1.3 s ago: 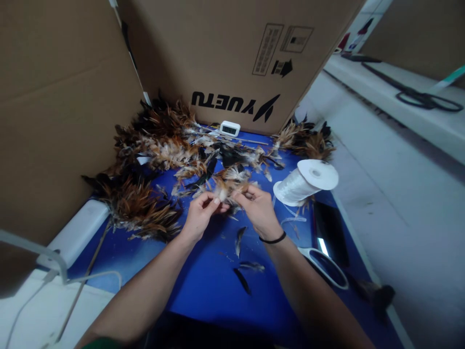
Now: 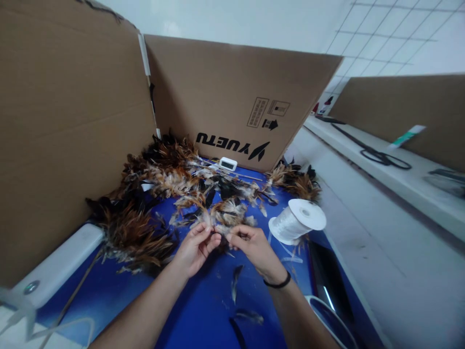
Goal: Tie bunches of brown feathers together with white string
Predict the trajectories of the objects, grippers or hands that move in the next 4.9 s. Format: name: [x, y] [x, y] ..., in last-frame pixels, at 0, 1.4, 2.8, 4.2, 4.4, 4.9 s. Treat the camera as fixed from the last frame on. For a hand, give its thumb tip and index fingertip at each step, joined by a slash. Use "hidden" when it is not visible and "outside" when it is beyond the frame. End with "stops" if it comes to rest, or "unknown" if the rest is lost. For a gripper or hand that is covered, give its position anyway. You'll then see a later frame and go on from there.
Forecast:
small bunch of light brown feathers: [207, 219] [223, 228] [227, 230] [184, 206] stops
left hand: [212, 229]/[211, 227] [220, 232]/[219, 238] [223, 235]/[224, 238] [190, 212]/[189, 216] stops
right hand: [226, 235]/[230, 242] [228, 238]/[232, 243] [225, 234]/[232, 243] [228, 226]/[227, 230] [236, 212]/[234, 215] [221, 215]/[217, 216]

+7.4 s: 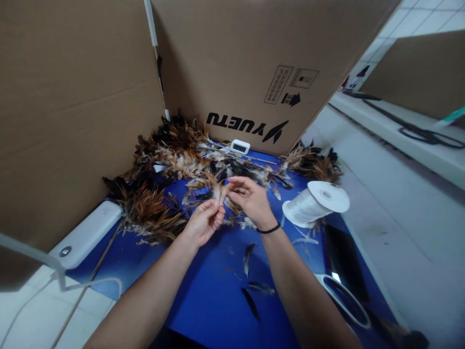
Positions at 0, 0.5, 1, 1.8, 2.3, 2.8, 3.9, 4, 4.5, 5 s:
small bunch of light brown feathers: [219, 191] [199, 180] [174, 170] [151, 169] [169, 169] [189, 171] [208, 184] [210, 184] stops
left hand: [222, 203]/[219, 207] [204, 190]/[202, 195] [182, 181]/[182, 187] [165, 177]/[164, 186] [177, 178]/[176, 186] [196, 186]/[195, 192] [211, 193]/[210, 201] [212, 194]/[211, 201] [215, 195]/[213, 202] [216, 196]/[214, 202]
right hand: [228, 195]/[229, 182] [226, 214]/[225, 214] [220, 203]/[212, 201] [193, 201]/[194, 204] [211, 192]/[213, 194] [219, 197]/[213, 191] [216, 185]/[218, 188] [216, 185]/[218, 189] [217, 187]/[217, 190] [217, 190]/[218, 194]

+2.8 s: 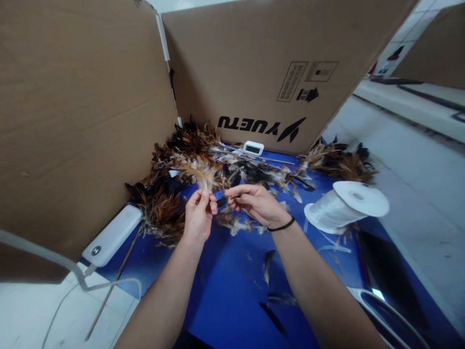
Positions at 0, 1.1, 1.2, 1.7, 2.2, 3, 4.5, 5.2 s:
small bunch of light brown feathers: [203, 176] [222, 188] [224, 188] [226, 189] [227, 189] [167, 174] [226, 186] [225, 185]
left hand: [211, 191]/[210, 196] [225, 198]/[225, 205] [226, 198]/[226, 205] [230, 200]/[228, 207] [230, 200]/[229, 206] [178, 182]/[177, 189] [224, 198]/[224, 203] [223, 198]/[224, 204]
right hand: [234, 201]/[228, 195] [231, 189]/[233, 193] [231, 189]/[232, 193] [231, 191]/[232, 195] [232, 194]/[233, 198] [215, 208]/[210, 208] [229, 198]/[230, 200] [228, 198]/[224, 195]

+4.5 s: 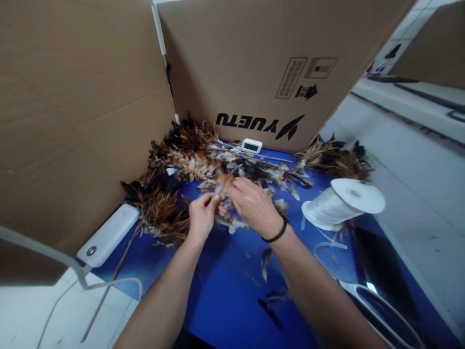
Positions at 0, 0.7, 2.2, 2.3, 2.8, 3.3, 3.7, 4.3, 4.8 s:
small bunch of light brown feathers: [224, 183] [223, 182] [235, 181] [236, 179] [234, 178] [233, 185] [233, 188] [227, 196] [201, 174]
left hand: [222, 195]/[222, 200] [221, 195]/[222, 201] [231, 203]/[232, 208] [232, 203]/[232, 207] [229, 198]/[229, 203] [226, 198]/[227, 206] [227, 201]/[226, 206] [224, 198]/[222, 203] [210, 191]/[203, 195]
right hand: [227, 195]/[228, 197] [226, 195]/[222, 192] [229, 197]/[231, 202] [229, 197]/[231, 201] [226, 195]/[228, 199] [225, 198]/[230, 204] [224, 200]/[230, 205] [228, 202]/[228, 191] [252, 272]/[257, 266]

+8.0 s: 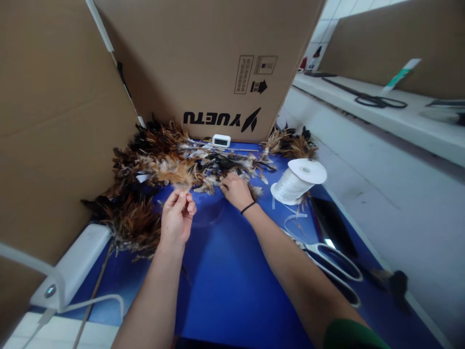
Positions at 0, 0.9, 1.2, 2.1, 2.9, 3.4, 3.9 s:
small bunch of light brown feathers: [179, 176] [193, 183] [202, 185] [198, 184] stops
left hand: [188, 192]/[184, 197] [198, 195]/[195, 200] [202, 197]/[201, 201] [198, 197]/[197, 197] stops
right hand: [223, 185]/[221, 189] [212, 197]/[213, 188] [212, 200]/[212, 194] [205, 196]/[204, 196] [233, 179]/[231, 170] [247, 195]/[247, 194] [242, 186]/[242, 191]

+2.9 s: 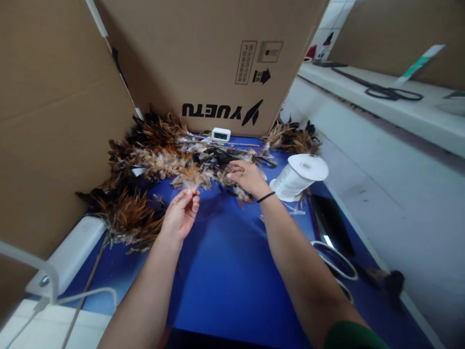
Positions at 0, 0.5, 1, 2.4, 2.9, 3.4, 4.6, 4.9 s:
small bunch of light brown feathers: [192, 179] [191, 178] [190, 178] [190, 178] [190, 178] [191, 180] [177, 177] [177, 175]
left hand: [192, 192]/[192, 193] [192, 192]/[191, 193] [192, 192]/[191, 193] [193, 192]/[191, 193] [193, 192]/[192, 193] [195, 192]/[193, 194] [184, 190]/[182, 190] [183, 190]/[182, 190]
right hand: [230, 174]/[229, 165] [244, 191]/[244, 190] [240, 181]/[239, 187] [243, 177]/[243, 178] [227, 179]/[231, 174] [212, 190]/[217, 186] [220, 183]/[216, 181] [220, 185]/[217, 182]

